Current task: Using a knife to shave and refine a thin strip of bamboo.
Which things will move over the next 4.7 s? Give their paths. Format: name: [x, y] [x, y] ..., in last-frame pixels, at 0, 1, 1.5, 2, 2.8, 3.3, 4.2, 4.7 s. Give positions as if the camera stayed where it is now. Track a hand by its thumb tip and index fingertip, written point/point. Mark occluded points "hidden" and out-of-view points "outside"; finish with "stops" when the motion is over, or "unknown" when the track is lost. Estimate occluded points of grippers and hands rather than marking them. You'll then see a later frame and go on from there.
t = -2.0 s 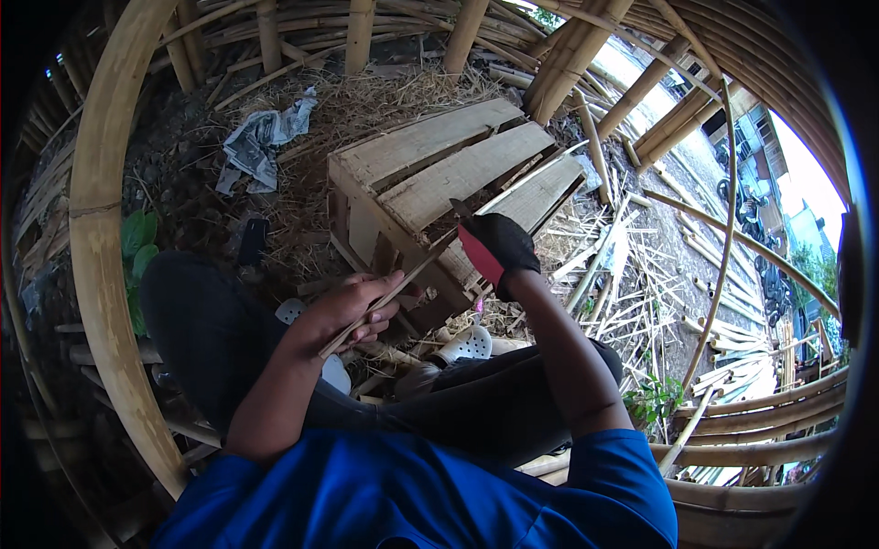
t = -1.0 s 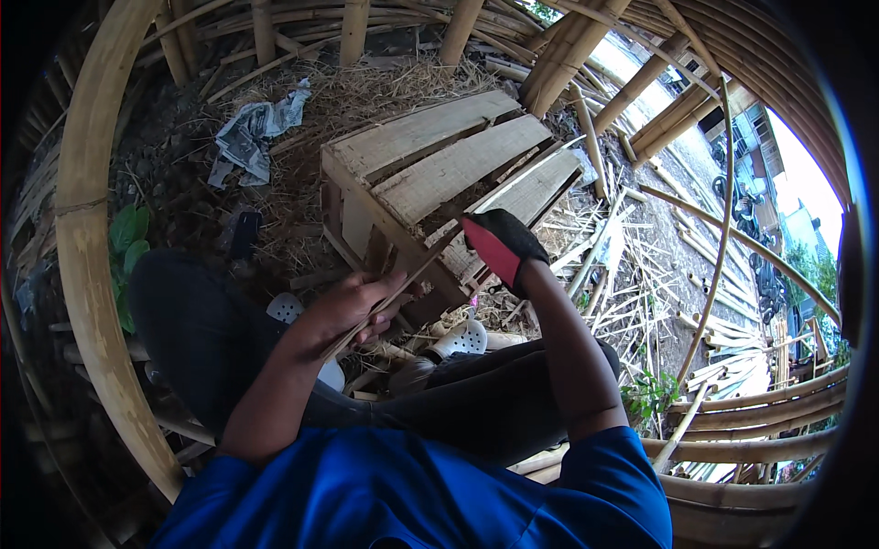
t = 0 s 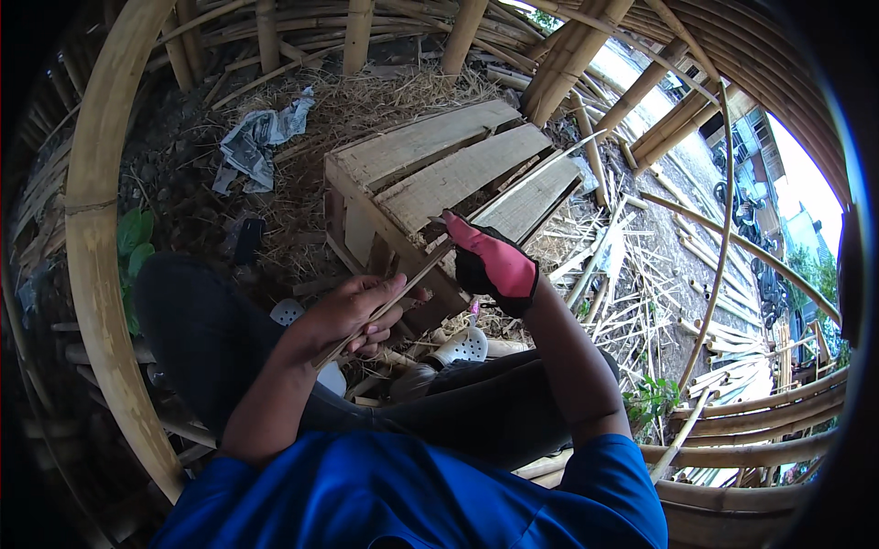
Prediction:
thin bamboo strip: [445, 248] [442, 226] [423, 220] stops
small knife: [446, 224] [528, 214] [499, 211] [510, 216] [513, 214] [458, 243] [469, 218] [538, 208]
left hand: [403, 271]/[423, 299] [396, 259]/[418, 283] [385, 253]/[410, 275] [389, 256]/[410, 278] stops
right hand: [455, 213]/[445, 250] [523, 215]/[542, 234] [508, 223]/[508, 219] [516, 223]/[522, 219] [525, 214]/[523, 214] [467, 247]/[469, 241] [476, 224]/[481, 220] [546, 218]/[549, 222]

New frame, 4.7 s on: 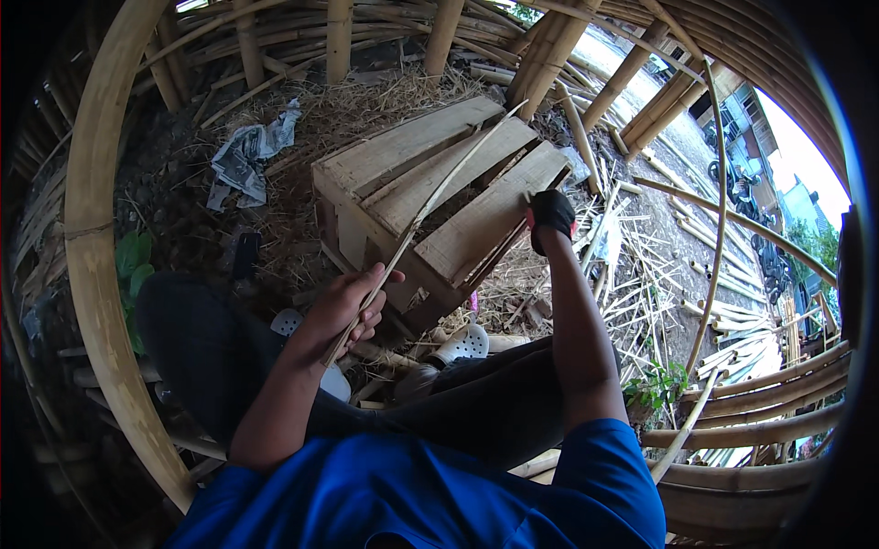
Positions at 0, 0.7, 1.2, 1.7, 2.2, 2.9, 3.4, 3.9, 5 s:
thin bamboo strip: [415, 225] [422, 233] [428, 239] [449, 273] [445, 275] [428, 272] [398, 287] [404, 291] [409, 294]
small knife: [530, 202] [502, 190] [547, 195] [538, 200] [535, 205] [508, 190] [452, 220] [502, 209] [489, 216]
right hand: [539, 211]/[542, 214] [520, 191]/[519, 191] [540, 185]/[547, 199] [532, 192]/[538, 201] [530, 200]/[532, 217] [507, 189]/[505, 195] [452, 225]/[458, 223] [504, 213]/[504, 217] [491, 212]/[498, 230]

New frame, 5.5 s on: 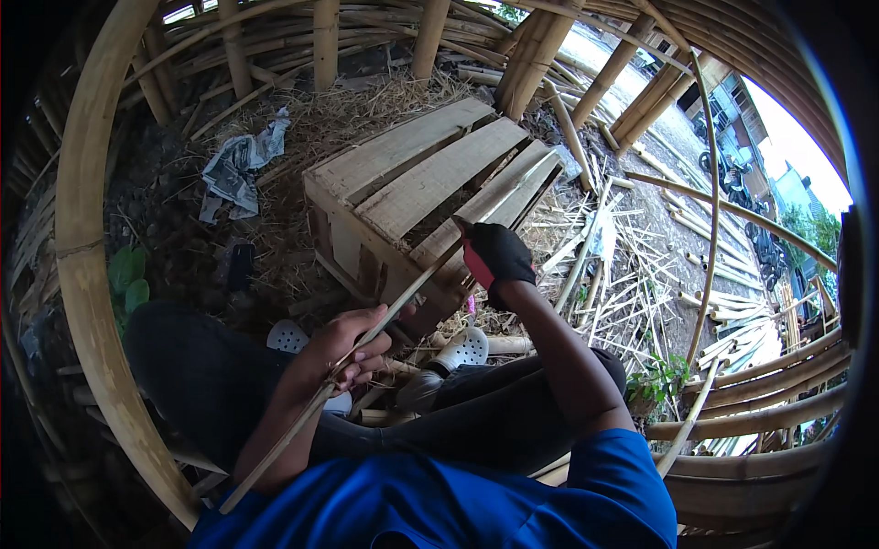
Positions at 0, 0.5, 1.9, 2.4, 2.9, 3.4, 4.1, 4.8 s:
thin bamboo strip: [405, 298] [406, 301] [399, 303] [392, 301] [401, 304] [383, 296] [396, 300] [406, 304]
small knife: [464, 228] [480, 215] [481, 218] [446, 235] [449, 238] [471, 225] [476, 210] [478, 215]
left hand: [383, 302]/[414, 313] [386, 299]/[418, 308] [383, 294]/[401, 312] [379, 292]/[389, 317] [389, 296]/[412, 310] [367, 293]/[402, 305] [379, 297]/[411, 305] [388, 301]/[410, 311]
right hand: [466, 218]/[477, 233] [473, 208]/[485, 233] [467, 208]/[479, 240] [458, 220]/[467, 249] [450, 234]/[462, 258] [471, 215]/[484, 241] [472, 200]/[483, 226] [467, 206]/[487, 228]

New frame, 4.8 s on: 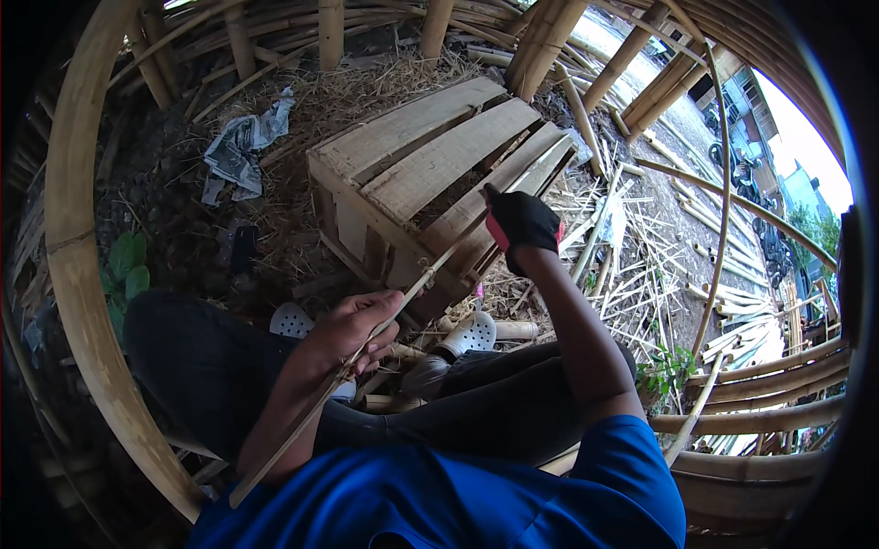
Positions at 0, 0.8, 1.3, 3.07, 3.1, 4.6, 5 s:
thin bamboo strip: [413, 291] [413, 289] [412, 288] [422, 280] [422, 280] [412, 252] [409, 254]
small knife: [489, 198] [479, 203] [475, 206] [489, 193] [490, 192] [476, 216] [431, 239]
left hand: [394, 288]/[418, 298] [394, 289]/[412, 300] [391, 287]/[414, 299] [394, 289]/[415, 309] [393, 288]/[411, 309] [380, 261]/[412, 265] [379, 263]/[408, 274]
right hand: [478, 188]/[497, 211] [473, 194]/[487, 219] [464, 198]/[480, 232] [487, 184]/[500, 213] [486, 183]/[499, 212] [485, 218]/[488, 216] [438, 242]/[448, 238]

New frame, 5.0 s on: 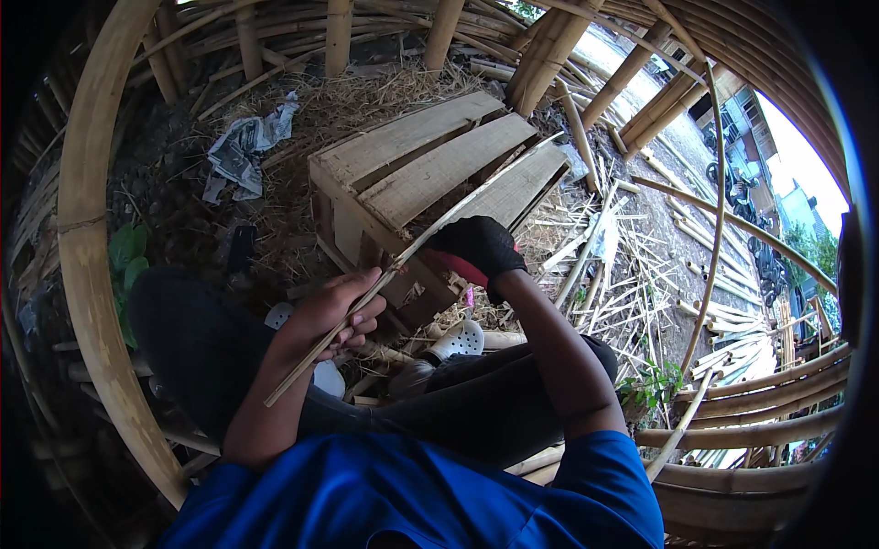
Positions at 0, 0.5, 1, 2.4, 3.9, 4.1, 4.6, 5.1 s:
thin bamboo strip: [402, 258] [412, 257] [402, 258] [404, 267] [392, 267] [393, 276] [401, 283] [411, 283]
small knife: [424, 246] [566, 216] [549, 202] [517, 184] [498, 204] [502, 210] [497, 201] [480, 208]
left hand: [374, 265]/[401, 277] [380, 267]/[409, 273] [375, 269]/[404, 273] [376, 275]/[406, 280] [362, 275]/[396, 284] [364, 280]/[399, 287] [376, 287]/[409, 293] [384, 287]/[416, 295]
right hand: [431, 249]/[441, 246] [559, 206]/[563, 209] [550, 198]/[551, 199] [517, 177]/[530, 192] [498, 199]/[505, 218] [502, 202]/[507, 225] [499, 195]/[510, 220] [489, 203]/[499, 226]

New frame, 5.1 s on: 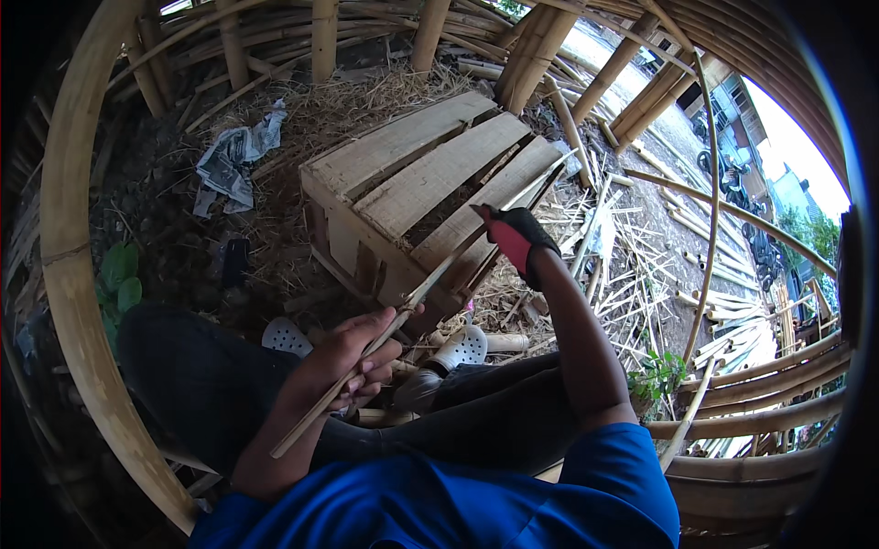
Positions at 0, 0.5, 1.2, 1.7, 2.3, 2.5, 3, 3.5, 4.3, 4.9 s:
small knife: [482, 211] [511, 205] [489, 212] [486, 214] [507, 210] [487, 217] [481, 219] [490, 221] [512, 215] [505, 221]
right hand: [492, 206]/[502, 229] [499, 197]/[512, 226] [491, 201]/[503, 229] [504, 197]/[510, 231] [509, 194]/[518, 229] [498, 200]/[508, 235] [497, 204]/[508, 237] [499, 203]/[508, 236] [503, 202]/[509, 242] [494, 210]/[502, 240]

